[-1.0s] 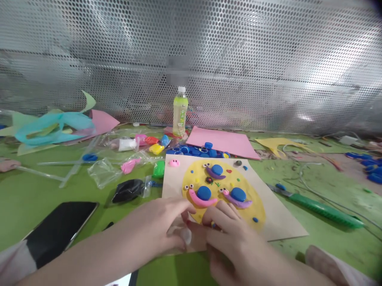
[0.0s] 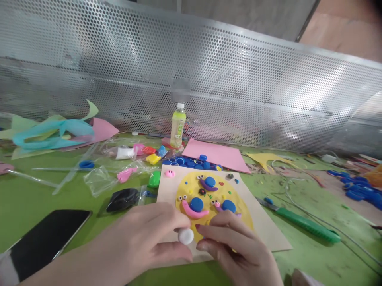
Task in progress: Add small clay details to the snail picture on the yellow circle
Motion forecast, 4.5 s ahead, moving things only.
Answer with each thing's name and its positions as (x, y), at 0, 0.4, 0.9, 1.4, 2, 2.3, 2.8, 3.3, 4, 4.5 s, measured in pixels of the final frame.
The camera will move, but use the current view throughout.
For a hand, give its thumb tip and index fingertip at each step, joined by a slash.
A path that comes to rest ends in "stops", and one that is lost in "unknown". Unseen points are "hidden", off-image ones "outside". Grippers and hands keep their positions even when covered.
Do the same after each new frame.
white clay disc: (186, 236) (190, 242) (198, 235) (196, 234) (198, 231) (193, 228) (197, 249) (198, 249) (197, 252) (197, 248)
left hand: (193, 255)/(184, 234) (203, 268)/(187, 239) (203, 225)/(202, 228) (211, 228)/(200, 237) (207, 229)/(202, 238) (209, 227)/(201, 234) (204, 258)/(204, 264) (206, 251)/(206, 261) (203, 264)/(203, 270) (202, 260)/(205, 265)
right hand: (203, 244)/(195, 234) (203, 251)/(196, 237) (209, 242)/(201, 235) (205, 243)/(194, 229) (209, 238)/(196, 222) (207, 240)/(193, 226) (199, 281)/(187, 228) (193, 283)/(188, 230) (199, 271)/(190, 237) (198, 264)/(192, 233)

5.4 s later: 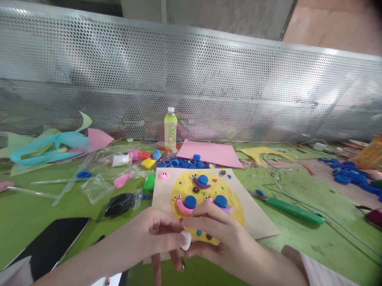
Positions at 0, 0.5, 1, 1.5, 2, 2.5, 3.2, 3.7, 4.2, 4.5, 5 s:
white clay disc: (186, 240) (186, 240) (185, 247) (186, 251) (186, 239) (178, 252) stops
small black clay piece: hidden hidden hidden hidden hidden (155, 235) hidden hidden hidden hidden (187, 226)
left hand: (192, 240)/(190, 252) (192, 242)/(190, 252) (191, 251)/(188, 265) (192, 249)/(192, 267) (190, 237)/(186, 258) (162, 210)/(161, 214) (158, 235)/(158, 240) (182, 228)/(180, 230) (189, 230)/(186, 229) (187, 225)/(187, 228) (186, 224)/(184, 234)
right hand: (187, 253)/(179, 228) (189, 252)/(181, 229) (186, 276)/(181, 230) (185, 278)/(178, 246) (187, 252)/(182, 235) (176, 262)/(175, 250) (188, 236)/(180, 227) (185, 237)/(178, 220) (192, 228)/(185, 228) (193, 226)/(187, 224) (189, 230)/(185, 225)

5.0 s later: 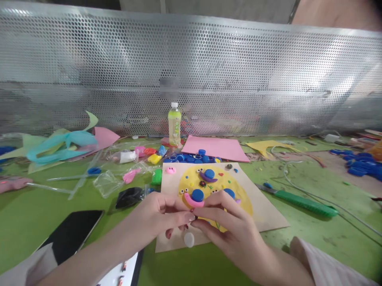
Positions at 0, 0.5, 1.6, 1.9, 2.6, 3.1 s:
left hand: (195, 215)/(192, 224) (189, 205)/(190, 219) (189, 211)/(189, 211) (182, 203)/(180, 205) (180, 204)/(179, 206) (180, 207)/(180, 208)
right hand: (198, 220)/(194, 216) (203, 219)/(193, 217) (200, 227)/(194, 230) (198, 228)/(195, 231) (202, 225)/(191, 226) (196, 234)/(196, 239)

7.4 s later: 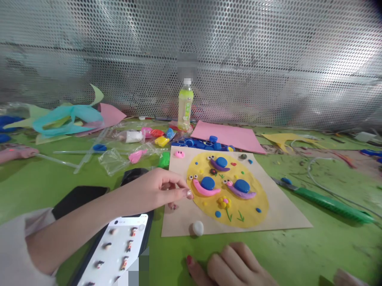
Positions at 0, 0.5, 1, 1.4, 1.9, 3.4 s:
small black clay piece: hidden hidden (198, 267) (216, 254) hidden hidden

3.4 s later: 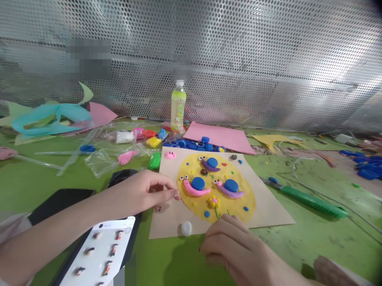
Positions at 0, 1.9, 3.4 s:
right hand: (211, 248)/(204, 260) (204, 259)/(205, 267) (206, 264)/(197, 264)

